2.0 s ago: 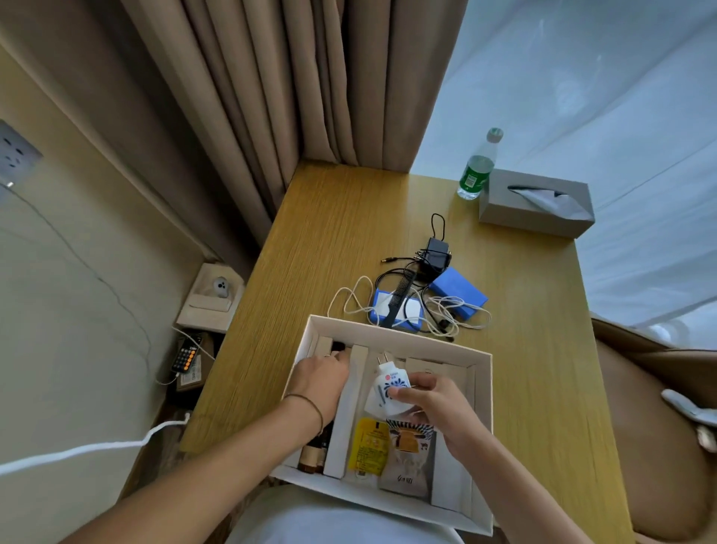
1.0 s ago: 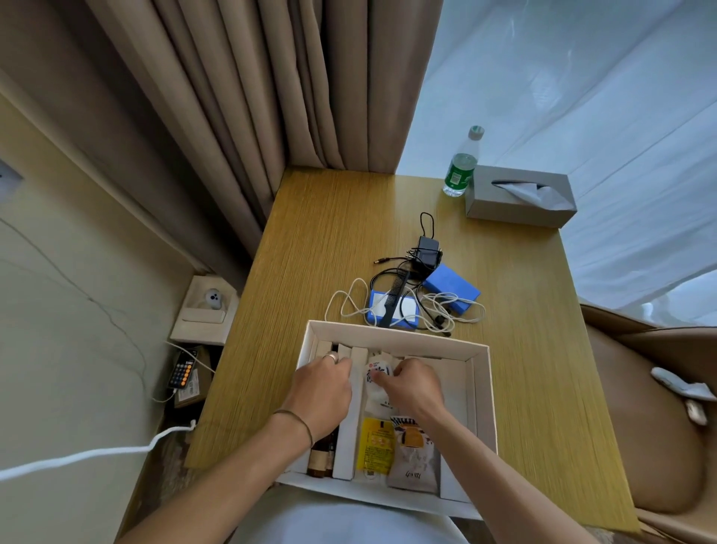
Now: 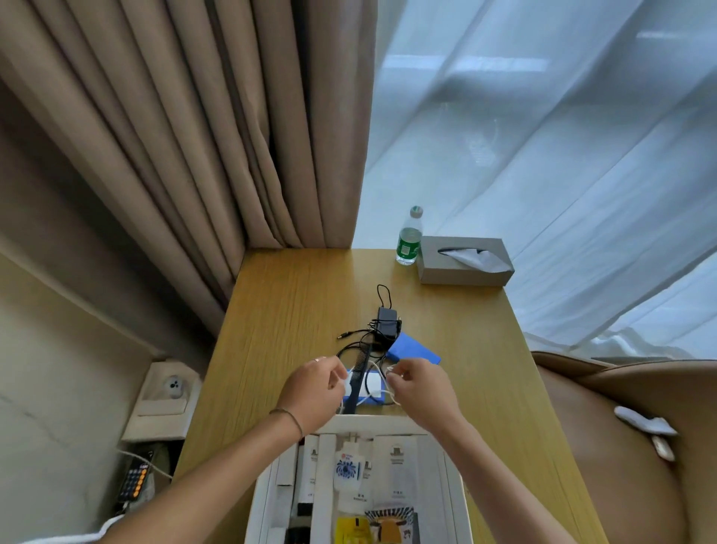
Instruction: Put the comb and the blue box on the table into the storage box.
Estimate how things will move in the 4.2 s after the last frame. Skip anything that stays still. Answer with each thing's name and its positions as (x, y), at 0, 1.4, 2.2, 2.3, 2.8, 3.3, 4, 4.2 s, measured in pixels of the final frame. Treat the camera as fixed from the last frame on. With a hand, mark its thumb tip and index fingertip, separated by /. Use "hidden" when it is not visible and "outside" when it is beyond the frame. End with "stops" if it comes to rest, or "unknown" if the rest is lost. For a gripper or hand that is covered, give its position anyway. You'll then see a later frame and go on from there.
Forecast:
black comb: (357, 378) (371, 343) (368, 430) (372, 445) (400, 491) (428, 506) stops
blue box with black lead: (412, 350) (410, 353) (410, 346) (416, 348) (429, 351) (440, 370) (371, 456) (366, 485)
left hand: (336, 380)/(345, 382) (357, 329)/(353, 315) (344, 439)/(344, 433) (347, 461)/(347, 449) (400, 520)/(398, 509) (405, 493)/(412, 482) (327, 406)/(345, 402) (323, 414)/(336, 400)
right hand: (394, 376)/(392, 388) (426, 348)/(423, 340) (404, 362)/(422, 343) (407, 358)/(426, 337) (411, 358)/(436, 335) (414, 379)/(446, 347) (350, 491)/(344, 435) outside/(336, 452)

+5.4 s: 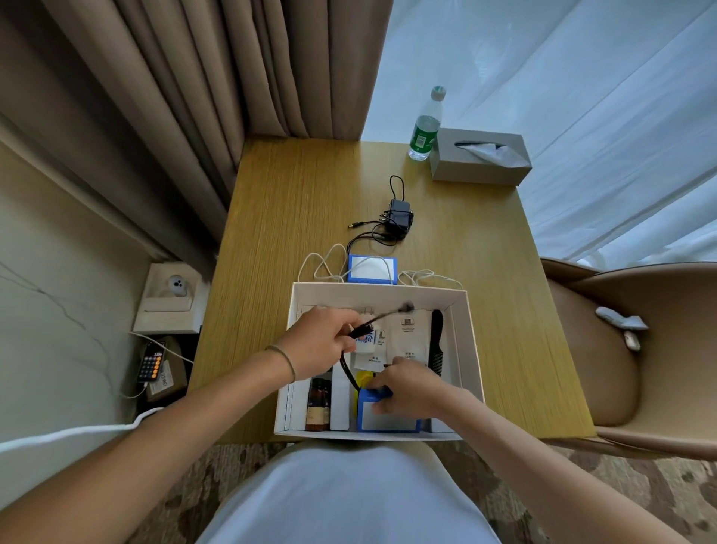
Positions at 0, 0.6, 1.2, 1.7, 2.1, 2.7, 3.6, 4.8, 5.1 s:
blue box with black lead: (372, 269) (372, 269) (372, 269) (372, 269) (372, 269) (378, 270) (400, 183) (400, 262) (395, 315)
left hand: (352, 341)/(365, 339) (374, 334)/(380, 330) (392, 366)/(399, 358) (392, 285)/(404, 283) (363, 235)/(375, 236) (377, 286)/(378, 257) (404, 180)/(396, 157) (372, 311)/(356, 337) (362, 339)/(363, 356)
right hand: (372, 405)/(373, 394) (416, 336)/(410, 342) (413, 332)/(407, 336) (427, 269)/(418, 272) (430, 245)/(420, 247) (427, 254)/(417, 255) (402, 241)/(400, 213) (412, 256)/(404, 268) (399, 312)/(403, 322)

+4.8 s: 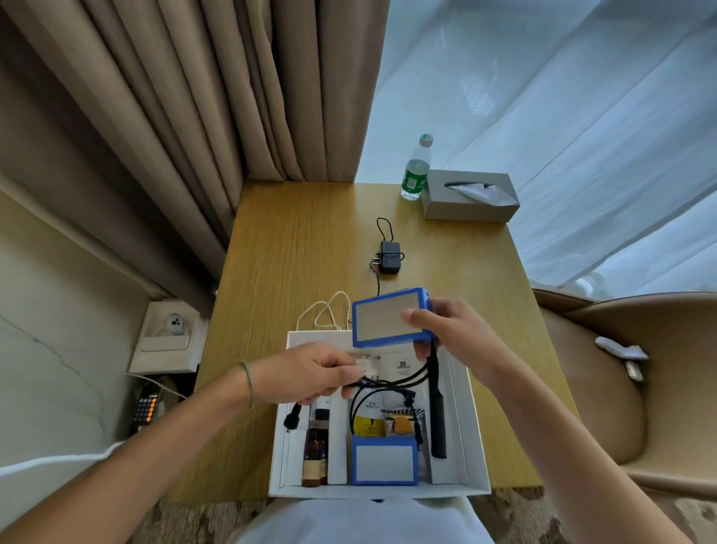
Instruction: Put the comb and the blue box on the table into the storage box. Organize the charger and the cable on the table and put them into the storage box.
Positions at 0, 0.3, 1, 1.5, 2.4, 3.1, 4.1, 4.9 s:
blue box with black lead: (391, 317) (390, 364) (403, 364) stops
left hand: (365, 367)/(349, 395) (357, 391)/(358, 410) (377, 403)/(391, 404) (374, 382)/(398, 384) (365, 404)/(375, 392) (380, 357)/(395, 352) (404, 244)/(383, 238) (417, 240)/(401, 229)
right hand: (403, 310)/(397, 320) (394, 360)/(399, 370) (415, 367)/(417, 377) (420, 379)/(424, 359) (391, 429)/(388, 393) (401, 336)/(393, 334) (433, 266)/(426, 261) (420, 260)/(436, 223)

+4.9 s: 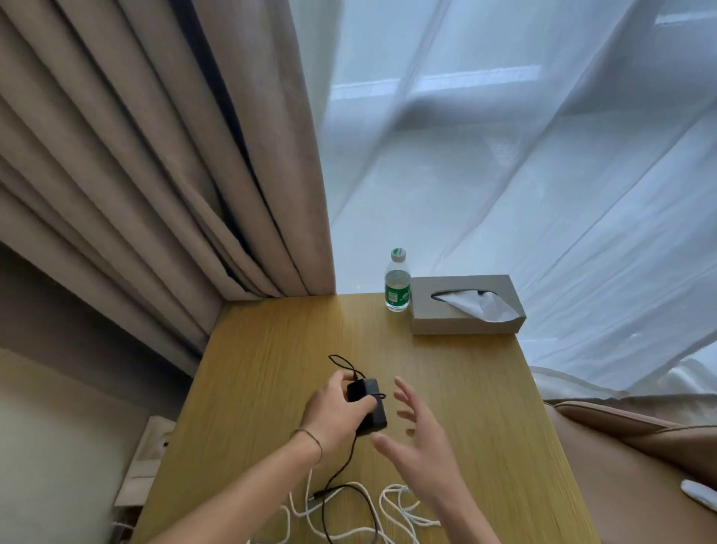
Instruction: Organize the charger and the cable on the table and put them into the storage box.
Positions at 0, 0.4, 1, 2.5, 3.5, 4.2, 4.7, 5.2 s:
black power adapter with cord: (367, 406) (328, 432) (244, 536) outside (206, 485) outside (235, 513) outside
left hand: (374, 396)/(359, 375) (297, 428)/(296, 412) (224, 543)/(246, 479) outside/(153, 542) (154, 509)/(147, 490) outside (202, 533)/(211, 508) outside/(217, 533)
right hand: (369, 435)/(392, 377) (326, 434)/(323, 404) (236, 521)/(243, 448) (229, 522)/outside (219, 543)/outside (238, 524)/outside outside outside

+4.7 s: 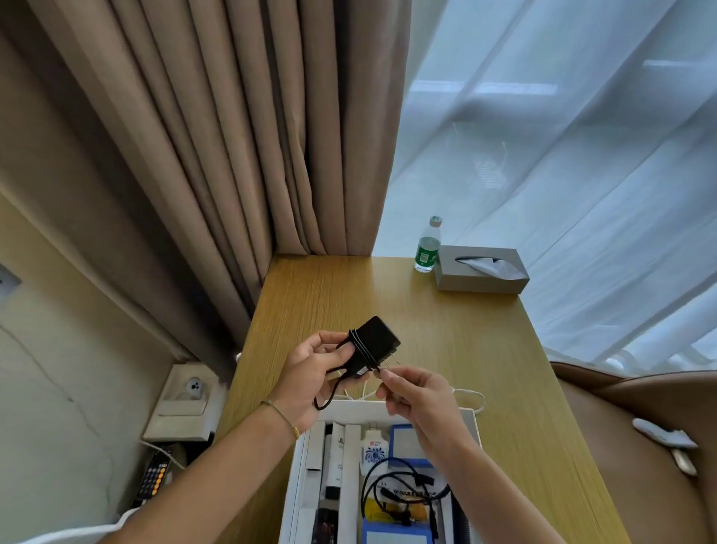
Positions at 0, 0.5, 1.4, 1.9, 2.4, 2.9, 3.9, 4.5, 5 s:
black power adapter with cord: (367, 345) (370, 372) (348, 454) (333, 483) stops
white cable: (367, 394) (367, 394) (367, 394) (367, 394) (367, 394) (367, 394) (473, 361) (444, 302) (410, 280)
left hand: (354, 349)/(351, 342) (368, 381)/(357, 356) (306, 427)/(304, 412) (298, 436)/(300, 413) (348, 394)/(359, 385) (429, 376)/(443, 373) (454, 378)/(439, 382) (438, 330)/(444, 301) (367, 283)/(375, 310)
right hand: (380, 376)/(373, 377) (390, 392)/(385, 390) (356, 471)/(368, 453) (336, 495)/(354, 483) (390, 426)/(385, 421) (468, 368)/(459, 365) (482, 366)/(480, 349) (444, 308)/(431, 322) (433, 276)/(422, 299)

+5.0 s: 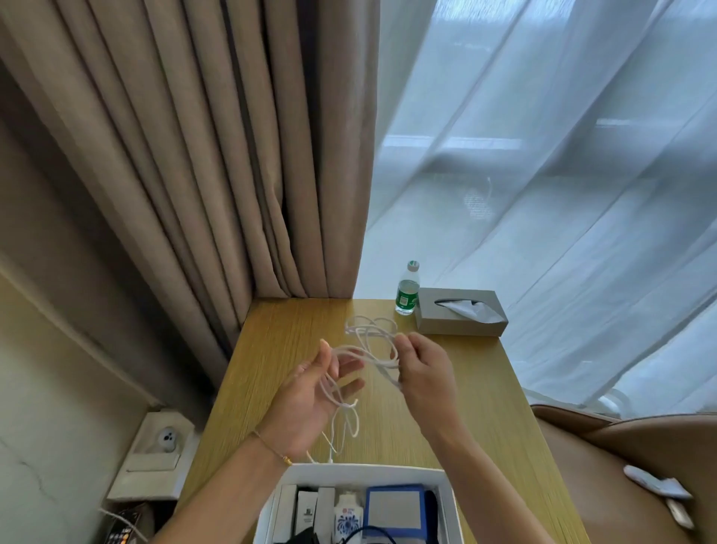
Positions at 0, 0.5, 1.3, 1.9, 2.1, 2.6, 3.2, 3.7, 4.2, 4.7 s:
white cable: (358, 359) (324, 380) (326, 428) (305, 414) (293, 410) (314, 435) (331, 476) (339, 504) (349, 542) outside
left hand: (330, 345)/(337, 375) (346, 344)/(339, 359) (369, 451)/(352, 427) (317, 363)/(349, 386) (300, 352)/(309, 384) (343, 401)/(346, 424) (354, 431)/(360, 462) (355, 459)/(363, 474) (301, 480)/(311, 479) (277, 508)/(287, 506)
right hand: (399, 336)/(388, 360) (343, 371)/(337, 377) (347, 406)/(357, 425) (342, 393)/(334, 430) (330, 424)/(322, 451) (375, 442)/(365, 445) (353, 438)/(358, 418) (331, 505)/(321, 498) outside outside

